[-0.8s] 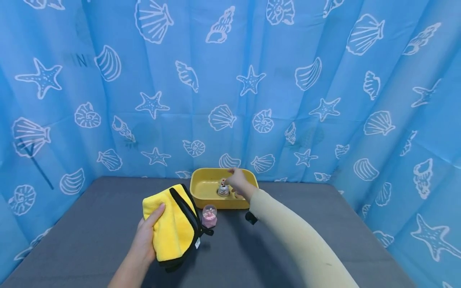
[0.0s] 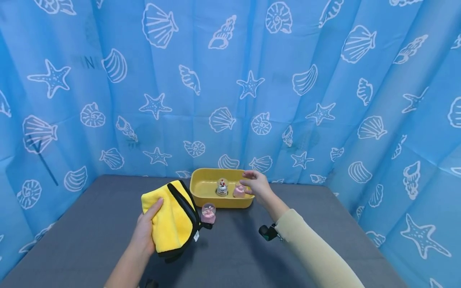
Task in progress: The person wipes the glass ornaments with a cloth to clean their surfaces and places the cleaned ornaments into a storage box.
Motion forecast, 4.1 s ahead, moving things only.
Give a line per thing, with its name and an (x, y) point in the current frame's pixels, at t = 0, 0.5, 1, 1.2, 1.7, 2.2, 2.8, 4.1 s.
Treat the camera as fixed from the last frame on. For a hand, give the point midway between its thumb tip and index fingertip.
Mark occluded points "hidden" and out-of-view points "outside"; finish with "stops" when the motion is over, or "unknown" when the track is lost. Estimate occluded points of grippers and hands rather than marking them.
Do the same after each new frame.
glass globe with pink faceted base: (208, 214) (208, 214) (208, 214) (208, 214) (208, 214) (208, 213) (208, 213) (223, 206)
right hand: (246, 177) (239, 190) (234, 196) (231, 199) (222, 208) (214, 212) (212, 216) (224, 205)

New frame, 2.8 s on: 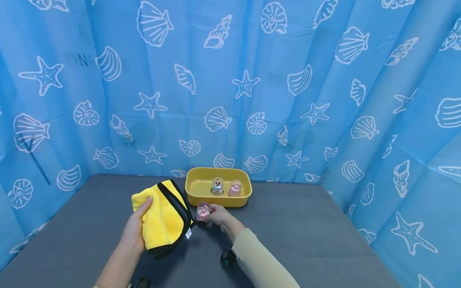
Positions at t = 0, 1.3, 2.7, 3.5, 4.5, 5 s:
yellow cloth with black trim: (163, 217) (167, 213) (198, 208) (197, 208) (194, 206) (194, 201)
glass globe with pink faceted base: (203, 212) (218, 205) (209, 203) (208, 200) (209, 202) (210, 205)
left hand: (159, 198) (162, 196) (193, 191) (194, 193) (194, 194) (202, 194)
right hand: (207, 215) (219, 204) (211, 201) (214, 200) stops

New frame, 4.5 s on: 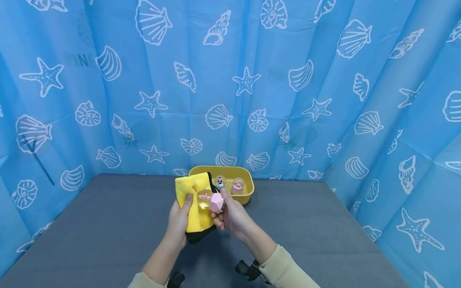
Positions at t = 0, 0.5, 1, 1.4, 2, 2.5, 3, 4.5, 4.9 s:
right hand: (221, 198) (218, 199) (215, 200) (214, 200) (209, 206) (212, 202) (212, 198) (215, 202) (218, 201)

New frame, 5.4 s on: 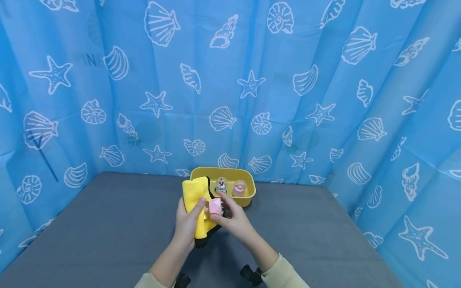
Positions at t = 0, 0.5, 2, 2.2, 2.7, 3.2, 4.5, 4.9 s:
yellow cloth with black trim: (198, 208) (199, 206) (199, 201) (202, 201) (204, 192) stops
glass globe with pink faceted base: (212, 208) (212, 210) (215, 202) (216, 201) (217, 196) (218, 193) (218, 192) (217, 197)
left hand: (203, 196) (201, 194) (200, 188) (205, 188) (206, 182) (202, 181) (205, 180) (207, 181)
right hand: (218, 202) (219, 205) (221, 198) (222, 196) (221, 188) (225, 187) (225, 186) (219, 189)

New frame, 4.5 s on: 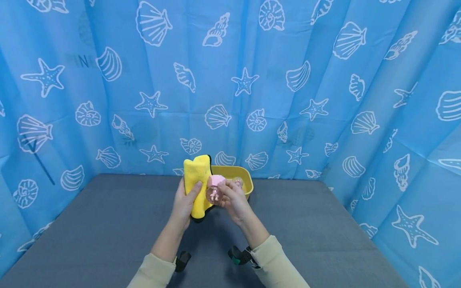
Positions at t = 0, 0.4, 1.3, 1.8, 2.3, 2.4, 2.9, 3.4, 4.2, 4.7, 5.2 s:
right hand: (221, 183) (216, 186) (216, 192) (219, 190) (216, 192) (215, 194) (219, 192) (214, 193) (216, 190) (216, 192) (218, 195)

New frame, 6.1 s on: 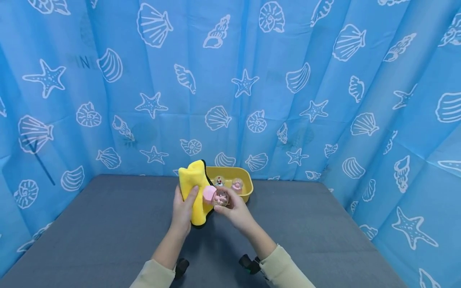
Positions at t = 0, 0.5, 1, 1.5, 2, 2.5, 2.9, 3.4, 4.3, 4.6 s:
yellow cloth with black trim: (195, 190) (199, 192) (201, 193) (200, 193) (204, 197) (202, 197) (205, 197) (204, 197) (201, 197) (199, 197)
left hand: (197, 183) (204, 184) (204, 184) (201, 184) (206, 187) (205, 187) (208, 188) (205, 187) (202, 188) (199, 187)
right hand: (219, 197) (215, 195) (220, 197) (217, 201) (227, 194) (231, 196) (231, 198) (227, 194) (222, 195) (222, 188)

